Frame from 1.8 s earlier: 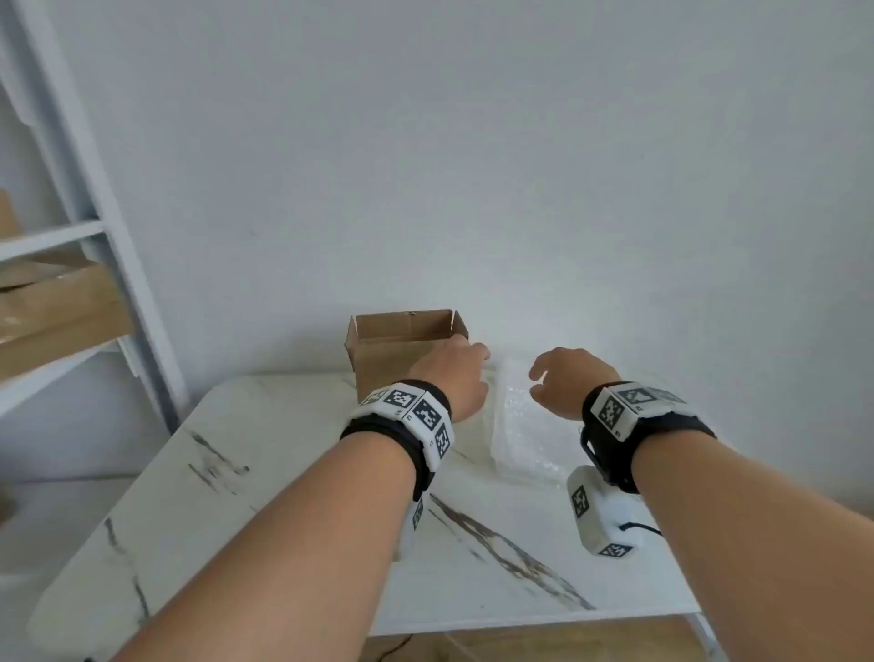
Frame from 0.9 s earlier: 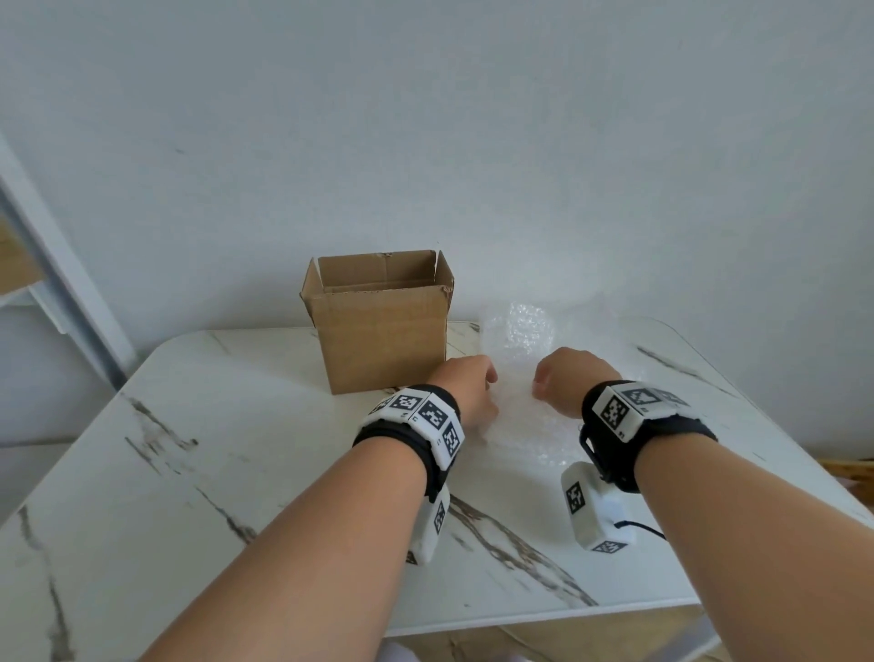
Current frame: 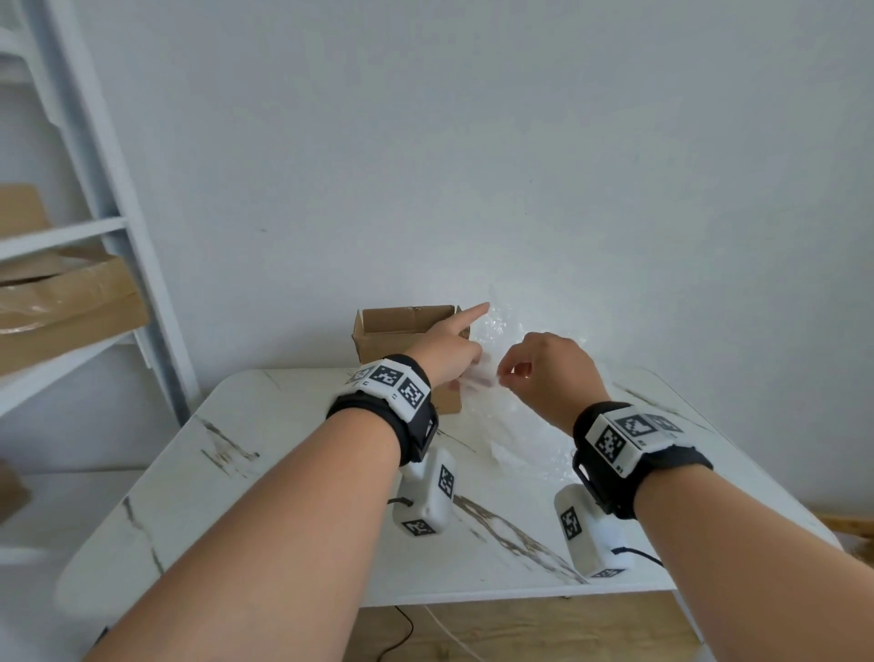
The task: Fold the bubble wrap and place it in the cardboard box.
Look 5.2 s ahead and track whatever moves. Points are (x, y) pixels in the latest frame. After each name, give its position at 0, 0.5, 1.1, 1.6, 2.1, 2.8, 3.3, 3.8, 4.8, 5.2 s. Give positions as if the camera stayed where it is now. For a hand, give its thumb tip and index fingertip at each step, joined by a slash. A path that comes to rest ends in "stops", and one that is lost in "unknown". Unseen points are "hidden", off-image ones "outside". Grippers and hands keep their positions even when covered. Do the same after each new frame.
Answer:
clear bubble wrap sheet: (519, 382) (461, 336) (435, 345) (426, 317) (415, 292) (440, 324) (432, 341) (432, 318) (438, 317) (456, 328)
left hand: (474, 352)/(488, 302) (413, 300)/(400, 231) (392, 329)/(392, 283) (384, 316)/(375, 289) (412, 280)/(368, 287) (378, 323)/(396, 318) (396, 327)/(407, 332) (393, 276)/(394, 270) (422, 287)/(422, 300) (448, 326)/(456, 305)
right hand: (504, 368)/(497, 376) (524, 345)/(524, 335) (513, 336)/(500, 306) (490, 260)/(491, 266) (460, 263)/(461, 284) (482, 330)/(463, 327) (449, 339)/(445, 323) (433, 319)/(425, 331) (432, 330)/(431, 310) (458, 343)/(454, 327)

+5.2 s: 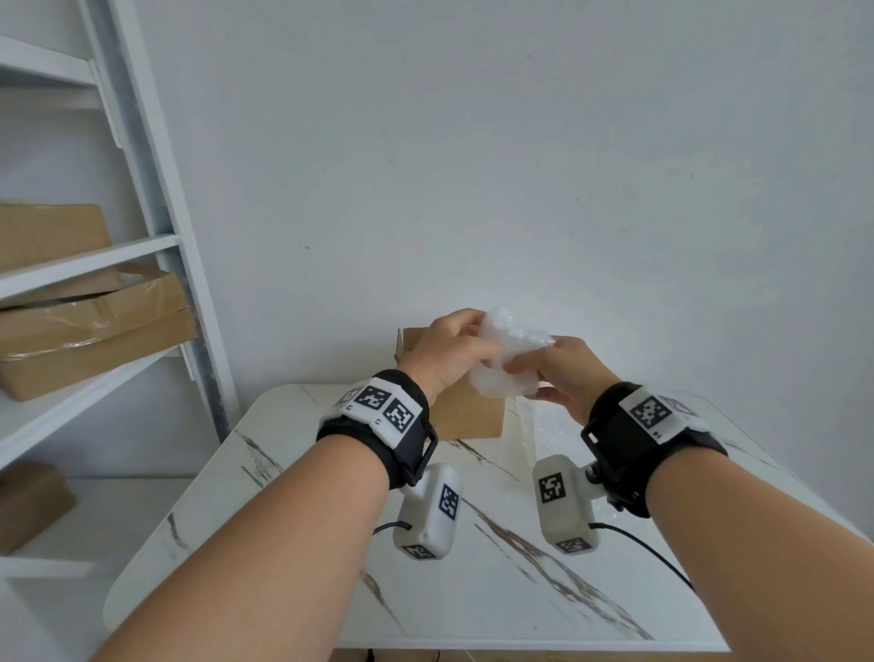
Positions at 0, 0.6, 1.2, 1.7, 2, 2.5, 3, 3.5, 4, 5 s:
brown cardboard box: (455, 396) (458, 386) (461, 386) (472, 395) (470, 400) (488, 417) (491, 424) (482, 420) stops
clear bubble wrap sheet: (508, 354) (501, 342) (520, 328) (519, 383) (487, 391) (454, 423) (444, 425) (447, 424) (439, 434) (441, 419)
left hand: (499, 351)/(507, 329) (471, 320)/(480, 314) (424, 399)/(424, 342) (416, 379)/(457, 364) (414, 389)/(461, 350) (435, 395)/(436, 400) (446, 387)/(428, 400) (443, 387)/(436, 395) (445, 386)/(441, 395) (445, 383)/(427, 400)
right hand: (507, 368)/(502, 351) (504, 335)/(503, 338) (524, 322)/(524, 328) (519, 383)/(531, 388) (483, 392)/(499, 386) (462, 416)/(475, 429) (437, 418)/(449, 426) (447, 446)/(446, 413) (429, 438)/(435, 418) (443, 450)/(444, 453)

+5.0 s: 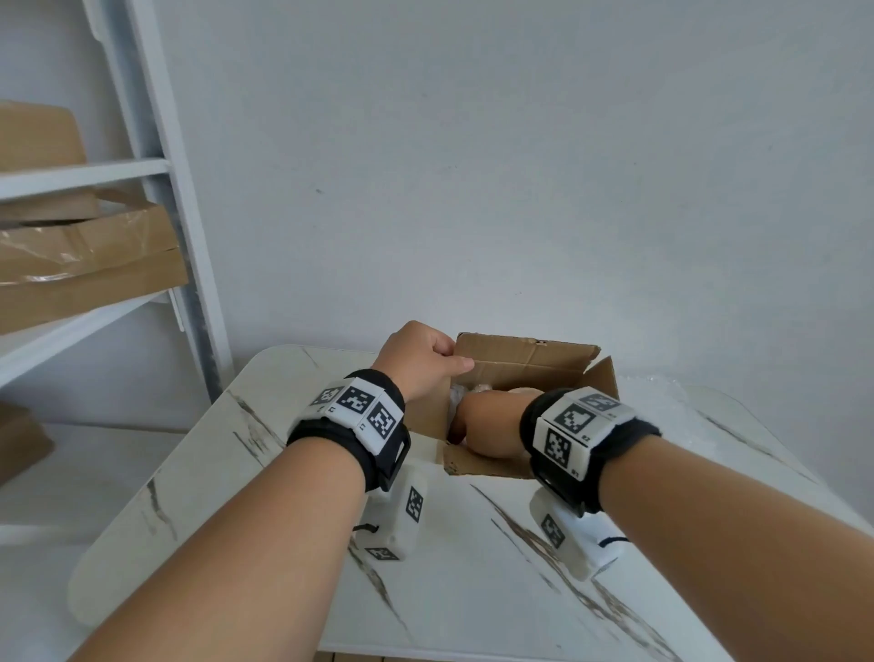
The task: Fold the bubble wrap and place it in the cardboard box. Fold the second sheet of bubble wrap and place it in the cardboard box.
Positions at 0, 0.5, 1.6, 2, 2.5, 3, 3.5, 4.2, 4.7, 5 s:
clear bubble wrap sheet: (462, 401) (468, 417) (484, 413) stops
clear bubble wrap sheet: (665, 416) (665, 416) (665, 416) (665, 416) (665, 416) (665, 437) (669, 438) (642, 374) (640, 346) (642, 348)
left hand: (469, 361)/(447, 378) (470, 363)/(443, 378) (468, 360)/(445, 373) (459, 358)/(434, 363) (491, 337)/(490, 305) (547, 359)/(521, 320) (548, 355)/(521, 322) (494, 313)/(531, 275) (499, 356)/(507, 274) (488, 306)/(465, 275)
right hand: (462, 436)/(461, 438) (467, 422)/(471, 420) (553, 395)/(548, 414) (539, 399)/(541, 406) (605, 321)/(588, 317) (589, 448)/(603, 432) (652, 392)/(646, 417) (595, 341)/(584, 316) (624, 355)/(605, 297) (624, 314)/(622, 294)

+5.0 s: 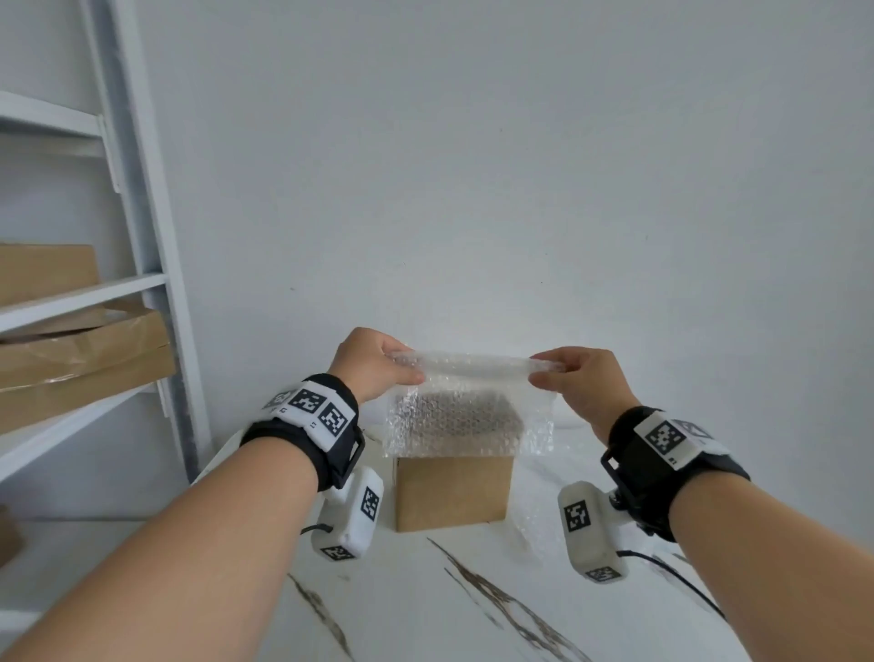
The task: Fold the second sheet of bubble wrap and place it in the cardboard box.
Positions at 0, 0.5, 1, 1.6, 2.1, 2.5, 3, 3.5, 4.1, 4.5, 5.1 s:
clear bubble wrap sheet: (471, 404) (458, 334) (473, 339) (468, 367) (484, 378) (490, 403) (467, 445) (465, 456) (465, 462) (463, 460) (449, 451)
left hand: (425, 377)/(408, 353) (440, 320)/(430, 326) (424, 352)/(440, 350) (444, 371)/(437, 333) (434, 409)/(427, 375) (432, 391)/(424, 401) (433, 402)/(425, 412) (436, 401)/(427, 414) (441, 404)/(427, 415) (438, 401)/(425, 411) (438, 401)/(432, 404)
right hand: (530, 376)/(527, 361) (502, 313)/(536, 285) (502, 349)/(481, 338) (478, 365)/(476, 359) (507, 380)/(522, 378) (505, 403)/(505, 390) (499, 450)/(497, 451) (490, 446)/(492, 448) (491, 452)/(486, 446) (493, 449)/(496, 445) (446, 470)/(464, 465)

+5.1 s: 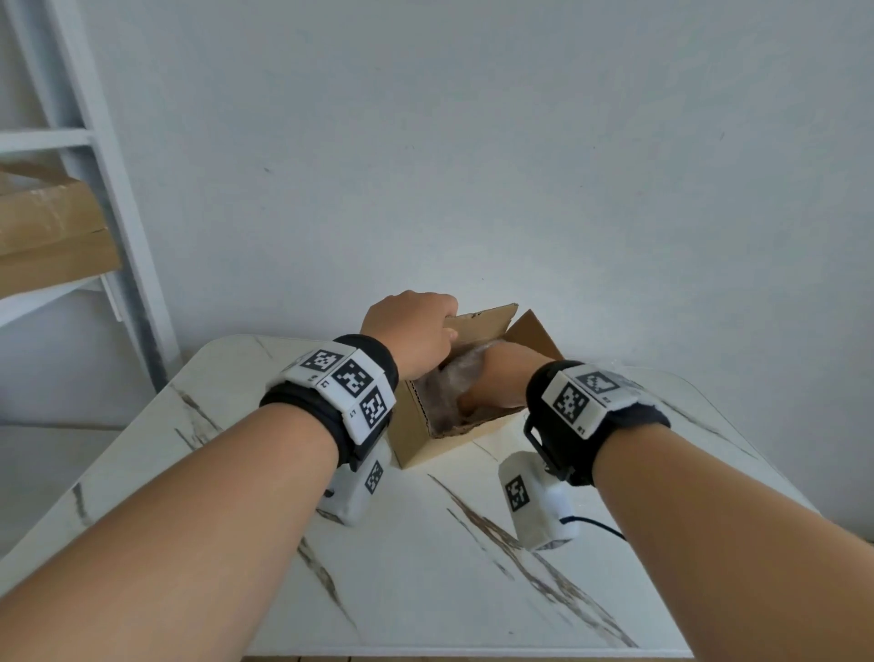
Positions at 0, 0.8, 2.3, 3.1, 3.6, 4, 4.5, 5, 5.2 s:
brown cardboard box: (467, 389) (471, 391) (458, 391) (448, 387) (450, 390) (454, 392) (471, 387) (487, 399) (483, 400)
clear bubble wrap sheet: (462, 382) (480, 387) (479, 370) (479, 365) (480, 374) (489, 375) (501, 378) (521, 407) (523, 395)
left hand: (451, 323)/(443, 326) (454, 321)/(441, 330) (441, 322)/(433, 326) (431, 322)/(422, 328) (429, 326)/(423, 328) (451, 326)/(444, 329) (451, 319)/(446, 325) (467, 330)/(457, 337) (445, 325)/(453, 332)
right hand: (455, 403)/(476, 398) (486, 349)/(507, 339) (495, 351)/(487, 345) (493, 331)/(497, 338) (480, 358)/(488, 370) (498, 363)/(503, 366) (504, 361)/(503, 366) (509, 386)/(510, 389) (514, 382)/(506, 375)

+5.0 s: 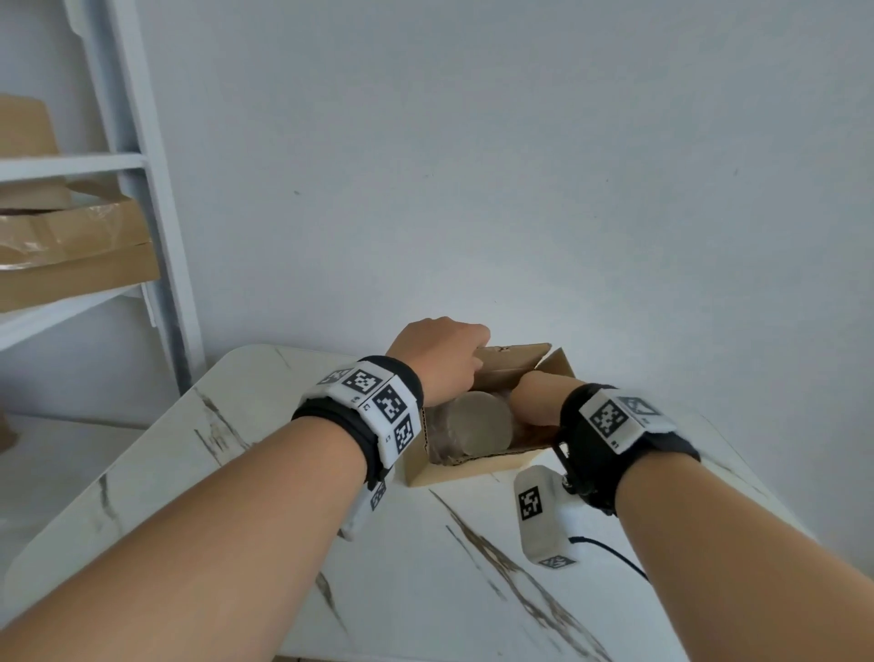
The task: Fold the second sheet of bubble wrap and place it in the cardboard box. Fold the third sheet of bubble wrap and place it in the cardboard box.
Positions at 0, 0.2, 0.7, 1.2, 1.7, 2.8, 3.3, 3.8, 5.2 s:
brown cardboard box: (488, 418) (484, 418) (473, 420) stops
clear bubble wrap sheet: (578, 483) (578, 483) (578, 483) (600, 461) (603, 425) (524, 306) (505, 347) (559, 207) (551, 301)
left hand: (474, 350)/(464, 357) (452, 344)/(460, 352) (473, 353)/(471, 326) (462, 367)/(474, 332) (420, 342)/(433, 350) (470, 295)/(454, 223) (440, 289)/(411, 282) (499, 237)/(495, 240) (434, 336)/(446, 323)
right hand: (513, 407)/(515, 410) (518, 403)/(512, 396) (589, 387)/(575, 389) (554, 472)/(563, 466) (606, 390)/(594, 398) (573, 328)/(596, 249) (571, 332)/(562, 302) (572, 223)/(595, 219) (554, 314)/(559, 322)

